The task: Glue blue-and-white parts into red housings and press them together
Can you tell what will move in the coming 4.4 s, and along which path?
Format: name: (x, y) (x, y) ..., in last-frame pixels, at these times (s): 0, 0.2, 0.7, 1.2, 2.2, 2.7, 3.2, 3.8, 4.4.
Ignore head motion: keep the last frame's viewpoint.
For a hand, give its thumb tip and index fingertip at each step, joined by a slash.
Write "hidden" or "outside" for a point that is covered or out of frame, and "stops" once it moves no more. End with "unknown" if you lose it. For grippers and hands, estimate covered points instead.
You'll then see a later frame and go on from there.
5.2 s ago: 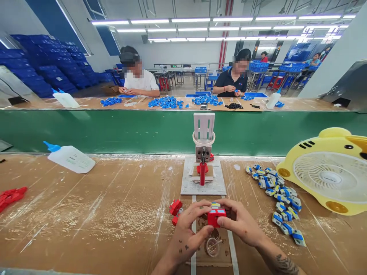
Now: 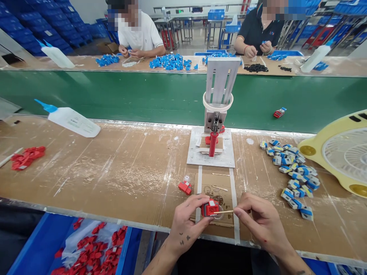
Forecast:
red plastic housing: (210, 209) (209, 208) (201, 204) (209, 209) (195, 199) (205, 203) (224, 202) (223, 195) (218, 189)
blue-and-white part: hidden hidden hidden hidden hidden (282, 196) (253, 194) (231, 191) (225, 188)
left hand: (213, 214)/(212, 201) (211, 215)/(212, 201) (201, 209)/(200, 200) (213, 216)/(208, 206) (196, 205)/(193, 192) (205, 209)/(203, 194) (228, 212)/(224, 190) (219, 200)/(228, 192) (216, 194)/(225, 185)
right hand: (233, 205)/(238, 221) (235, 206)/(241, 221) (226, 208)/(229, 220) (233, 203)/(237, 218) (238, 198)/(239, 202) (282, 199)/(277, 190) (264, 203)/(252, 187) (232, 199)/(229, 190) (231, 183)/(229, 190)

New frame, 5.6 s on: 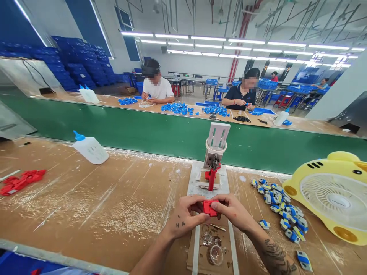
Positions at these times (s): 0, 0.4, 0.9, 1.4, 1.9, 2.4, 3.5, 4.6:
red plastic housing: (209, 207) (189, 181) (205, 176) (275, 167) stops
red plastic housing: (184, 224) (184, 224) (184, 224) (184, 224) (184, 224) (183, 218) (209, 244) (198, 238)
wooden glue stick: hidden hidden hidden hidden hidden hidden (222, 241) (221, 251)
red press lever: (212, 180) (216, 187) (223, 178) (217, 182) (213, 179) stops
left hand: (208, 215)/(211, 205) (196, 182)/(197, 177) (211, 179)/(213, 175) (209, 180)/(212, 175) (184, 212)/(187, 206) (188, 222)/(187, 215) (213, 252)/(212, 236) (196, 244)/(201, 231)
right hand: (209, 204)/(208, 210) (211, 183)/(212, 188) (218, 174)/(222, 187) (206, 185)/(210, 193) (233, 191)/(239, 199) (236, 229)/(231, 227) (231, 234)/(226, 239) (226, 247)/(225, 257)

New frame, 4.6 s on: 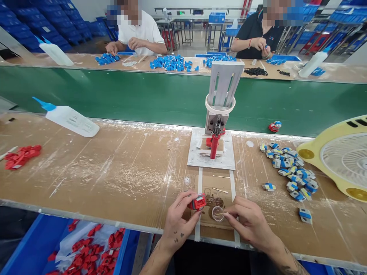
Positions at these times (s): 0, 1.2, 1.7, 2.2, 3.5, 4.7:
red plastic housing: (197, 202) (196, 200) (209, 204) (220, 201) (221, 191) (213, 141)
blue-and-white part: (268, 187) (268, 187) (262, 185) (242, 196) hidden hidden
red press lever: (214, 147) (214, 147) (214, 147) (214, 147) (214, 147) (219, 155)
left hand: (196, 206)/(200, 197) (198, 205)/(197, 195) (209, 211)/(209, 196) (221, 213)/(220, 194) (217, 199)/(221, 186) (209, 147)/(212, 142)
right hand: (226, 210)/(224, 217) (223, 209)/(224, 213) (260, 189)/(257, 182) (244, 205)/(236, 189) (220, 180)/(220, 183) (207, 157)/(215, 160)

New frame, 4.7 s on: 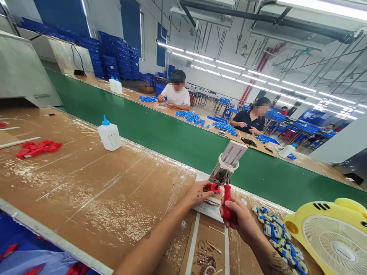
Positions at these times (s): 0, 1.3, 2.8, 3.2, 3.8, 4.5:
red plastic housing: (214, 189) (267, 193) stops
red press lever: (227, 202) (221, 193) stops
small clear glue cup: (210, 272) (210, 272) (210, 272) (210, 272) (210, 272) outside
pile of blue-and-white parts: (278, 238) (278, 238) (276, 234) (270, 229) (270, 232) (270, 232)
right hand: (220, 199)/(222, 206) (234, 220)/(231, 206) (270, 251)/(283, 233) (261, 248)/(269, 232) outside/(221, 251) outside/(221, 245)

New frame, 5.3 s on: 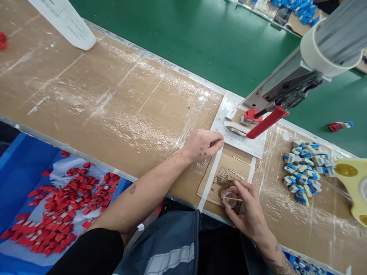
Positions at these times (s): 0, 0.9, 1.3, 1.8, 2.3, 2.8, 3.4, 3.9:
right hand: (229, 198)/(234, 180) (229, 196)/(236, 178) (228, 198)/(240, 180) (242, 199)/(238, 197) (238, 201)/(235, 208) (236, 198)/(236, 207) (234, 197)/(235, 206) (223, 192)/(232, 199)

